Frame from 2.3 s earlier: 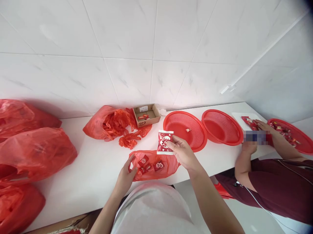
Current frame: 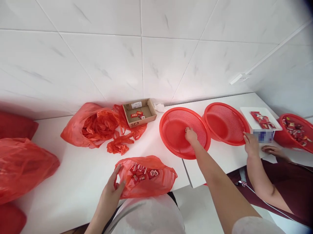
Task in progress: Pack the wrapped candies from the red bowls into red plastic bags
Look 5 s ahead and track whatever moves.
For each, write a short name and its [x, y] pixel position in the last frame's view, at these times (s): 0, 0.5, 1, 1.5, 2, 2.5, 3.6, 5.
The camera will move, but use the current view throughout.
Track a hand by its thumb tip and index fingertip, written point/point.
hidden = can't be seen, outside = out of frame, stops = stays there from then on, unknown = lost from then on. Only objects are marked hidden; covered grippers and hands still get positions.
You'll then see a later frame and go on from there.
red plastic bag: [145, 177] [146, 182] [139, 190] [139, 189] [136, 194] [120, 212] outside [115, 209]
small red and gold candy: [186, 130] [166, 156] [143, 191] hidden hidden hidden hidden hidden
left hand: [125, 178]/[121, 166] [125, 185]/[121, 168] [122, 192]/[117, 172] [119, 193]/[113, 173] [92, 206]/[94, 203] [71, 226]/[82, 211] [121, 231]/[125, 233] [92, 229]/[107, 224]
right hand: [184, 131]/[183, 129] [165, 163]/[161, 151] [137, 194]/[136, 186] [152, 181]/[151, 168] [174, 178]/[175, 179] [164, 184]/[169, 187] outside [146, 175]/[152, 182]

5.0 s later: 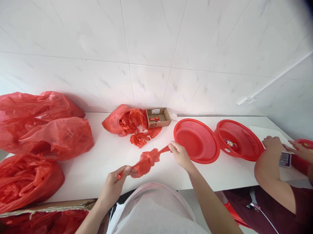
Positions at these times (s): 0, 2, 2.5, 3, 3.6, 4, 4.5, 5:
red plastic bag: [146, 162] outside hidden hidden hidden hidden hidden hidden
red plastic bag: [140, 139] [140, 139] [140, 139] [140, 139] [140, 139] [135, 142] [138, 147] [139, 152]
left hand: [134, 166]/[139, 172] outside unknown
right hand: [168, 146]/[170, 154] [148, 166]/[149, 170] [148, 167]/[149, 170] [154, 161]/[155, 163] [141, 156]/[139, 152] [134, 152]/[133, 148] [139, 161]/[136, 156] [144, 156]/[143, 151]

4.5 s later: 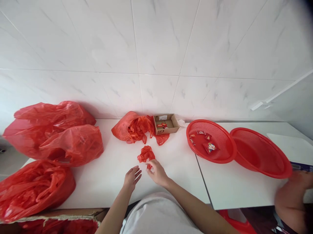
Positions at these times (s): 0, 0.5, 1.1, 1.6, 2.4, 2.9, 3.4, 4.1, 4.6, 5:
red plastic bag: [146, 155] [148, 160] [159, 164] [163, 171] [162, 169] [160, 165] [162, 166] [165, 172] [161, 173] [166, 167]
small red candy with white label: [192, 142] [192, 142] [192, 142] [192, 142] [192, 142] [192, 142] [192, 142] [192, 142] [192, 149] [201, 144]
left hand: [139, 166]/[138, 167] [145, 156]/[142, 158] [138, 159]/[136, 160] [148, 164]/[147, 163] [145, 167]/[141, 161] [137, 167]/[142, 161] [140, 171]/[143, 162] [151, 177]/[147, 163] [141, 178]/[133, 161] [147, 174]/[140, 158]
right hand: [148, 170]/[145, 164] [153, 165]/[151, 158] [176, 154]/[176, 155] [170, 165]/[168, 161] [178, 163]/[172, 159] [187, 159]/[180, 158] [188, 162]/[184, 154] [188, 151]/[189, 147] [189, 149]/[189, 146] [200, 147]/[198, 143]

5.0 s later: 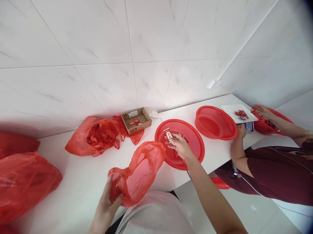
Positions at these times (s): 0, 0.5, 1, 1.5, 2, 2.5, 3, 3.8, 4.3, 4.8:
red plastic bag: [139, 172] [147, 178] [145, 178] [148, 176] [147, 172] [147, 177] [151, 184] [151, 184] [147, 181] [148, 180]
small red candy with white label: [169, 136] [144, 173] [147, 171] stops
slim orange-red candy: [167, 129] [167, 129] [167, 129] [167, 129] [161, 136] [149, 157] [133, 191] [132, 189] [140, 181] [136, 183]
left hand: [118, 190]/[109, 174] [131, 190]/[120, 169] [128, 189]/[117, 169] [130, 185]/[126, 167] [129, 180]/[124, 165] [130, 182]/[129, 172] [134, 181]/[137, 186] [132, 180]/[133, 187] [129, 180]/[127, 171] [130, 184]/[125, 172]
right hand: [169, 139]/[168, 135] [145, 175]/[143, 173] [149, 172]/[145, 167] [168, 135]/[167, 130] [164, 137]/[163, 137] [154, 157]/[152, 151] [139, 185]/[137, 181] [138, 181]/[140, 183] [145, 177]/[144, 178] [174, 148]/[171, 144]

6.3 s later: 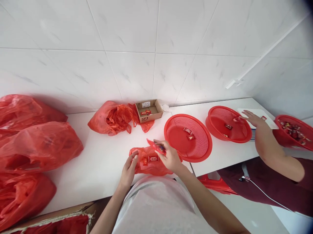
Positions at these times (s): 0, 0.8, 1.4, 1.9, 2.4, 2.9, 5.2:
red plastic bag: [153, 162] [155, 162] [153, 158] [150, 158] [148, 155] stops
red candy packet with colorful cartoon: [157, 147] [146, 155] [153, 160] [142, 160] stops
small red and gold candy: [191, 137] [191, 137] [191, 137] [191, 137] [190, 137] [177, 131] hidden
red and white candy packet: [187, 131] [187, 131] [187, 131] [187, 131] [187, 131] [187, 131] [183, 136]
left hand: [137, 155]/[139, 152] [140, 157]/[144, 155] [136, 161]/[135, 150] [134, 165]/[134, 151] [134, 163]/[130, 150] [134, 159]/[129, 149] [133, 160]/[128, 149]
right hand: [159, 151]/[155, 143] [149, 153]/[148, 150] [153, 154]/[153, 158] [157, 151]/[153, 149] [188, 139]/[191, 134] [181, 130]/[180, 133] [180, 131]/[181, 130]

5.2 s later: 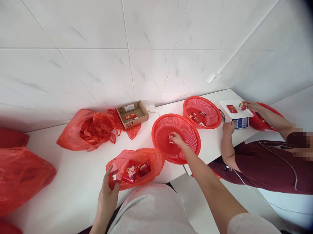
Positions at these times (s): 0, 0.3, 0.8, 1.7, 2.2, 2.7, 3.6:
red plastic bag: [135, 168] [137, 169] [135, 172] [136, 172] [110, 196] [112, 195] [116, 209]
red candy packet with colorful cartoon: [131, 172] [131, 172] [131, 172] [131, 172] [110, 188] [109, 188] hidden
red and white candy packet: [172, 138] [159, 134] [151, 149] [133, 165] hidden hidden hidden
left hand: [118, 180]/[111, 166] [120, 180]/[113, 165] [117, 187]/[110, 171] [113, 186]/[116, 183] [61, 211]/[68, 207] [65, 212]/[74, 209] [129, 197]/[137, 197]
right hand: [168, 135]/[169, 133] [166, 130]/[163, 129] [159, 148]/[153, 145] [158, 163]/[157, 154] [161, 156]/[163, 154] [158, 166]/[159, 162] [122, 206]/[113, 204]

